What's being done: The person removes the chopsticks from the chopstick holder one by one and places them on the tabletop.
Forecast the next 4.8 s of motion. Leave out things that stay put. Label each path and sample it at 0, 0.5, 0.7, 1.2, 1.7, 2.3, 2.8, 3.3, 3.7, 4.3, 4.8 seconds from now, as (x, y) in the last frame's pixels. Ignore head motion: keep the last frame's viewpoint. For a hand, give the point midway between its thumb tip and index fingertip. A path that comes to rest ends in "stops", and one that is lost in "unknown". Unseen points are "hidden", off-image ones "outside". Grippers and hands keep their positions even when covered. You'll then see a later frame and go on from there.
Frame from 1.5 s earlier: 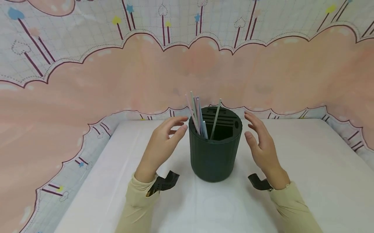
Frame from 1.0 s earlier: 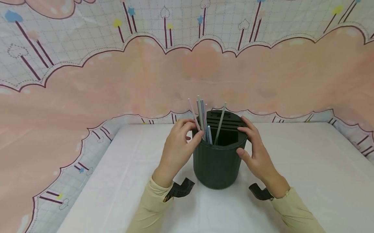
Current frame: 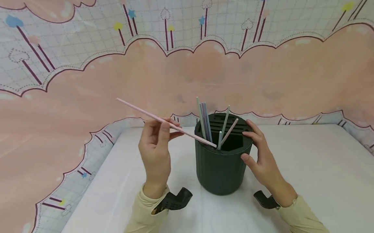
pink chopstick: (167, 122) (151, 126) (161, 132) (178, 155) (184, 175) (179, 184) (178, 189) stops
left hand: (166, 122) (150, 120) (161, 123) (178, 137) (181, 150) (183, 159) (183, 160) (181, 144) (186, 134) (202, 136) (210, 144)

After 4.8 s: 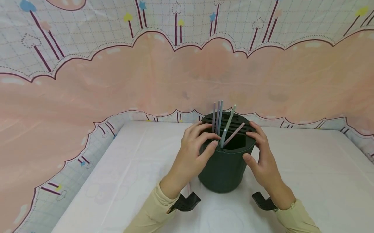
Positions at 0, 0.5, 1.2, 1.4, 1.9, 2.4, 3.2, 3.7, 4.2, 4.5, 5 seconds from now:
purple chopstick: (213, 121) (213, 125) (181, 125) (161, 124) (143, 113) (180, 126) (182, 160) (181, 165) (179, 172) stops
left hand: (214, 141) (214, 139) (188, 132) (175, 130) (139, 115) (173, 113) (176, 134) (176, 141) (176, 152) (175, 155) (181, 144)

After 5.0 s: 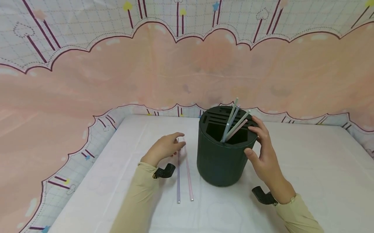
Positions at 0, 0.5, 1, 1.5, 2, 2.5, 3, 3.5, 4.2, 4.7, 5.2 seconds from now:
green chopstick: (236, 126) (236, 126) (236, 126) (232, 124) (229, 129) (211, 126) (176, 119) (169, 119) (201, 127) (186, 137) (174, 154)
left hand: (182, 140) (193, 126) (206, 126) (224, 139) (219, 141) (211, 133) (177, 121) (163, 117) (193, 124) (180, 128) (168, 142)

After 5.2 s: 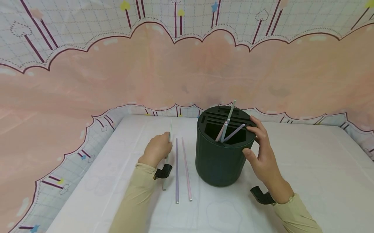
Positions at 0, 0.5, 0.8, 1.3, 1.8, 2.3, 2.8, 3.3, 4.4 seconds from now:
green chopstick: (168, 155) (166, 167) (164, 169) (173, 163) stops
pink chopstick: (220, 133) (220, 133) (220, 133) (220, 133) (220, 133) (220, 133) (222, 135) (212, 130) (141, 116)
left hand: (166, 143) (165, 152) (164, 151) (171, 143) (180, 133) (201, 128) (216, 143) (212, 137) (143, 115)

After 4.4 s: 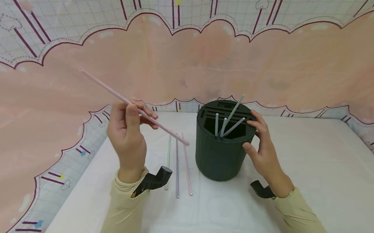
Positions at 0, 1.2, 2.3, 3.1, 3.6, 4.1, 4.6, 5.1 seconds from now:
pink chopstick: (135, 107) (193, 145) (192, 165) (192, 161) stops
blue chopstick: (216, 126) (216, 126) (216, 126) (216, 126) (220, 125) (217, 116) (212, 120) (154, 108)
left hand: (137, 106) (189, 130) (191, 149) (209, 131) (216, 137) (215, 131) (210, 129) (153, 111)

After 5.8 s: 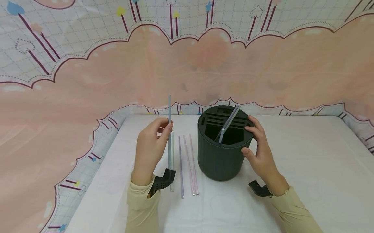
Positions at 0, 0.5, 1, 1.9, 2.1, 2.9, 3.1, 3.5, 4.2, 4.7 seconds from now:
blue chopstick: (169, 132) (164, 144) (163, 154) (163, 161) stops
blue chopstick: (222, 136) (222, 136) (222, 136) (222, 136) (222, 136) (222, 136) (225, 134) (222, 130) (190, 131) (144, 118)
left hand: (168, 124) (162, 131) (162, 138) (166, 138) (171, 130) (220, 137) (221, 141) (218, 142) (194, 134) (152, 117)

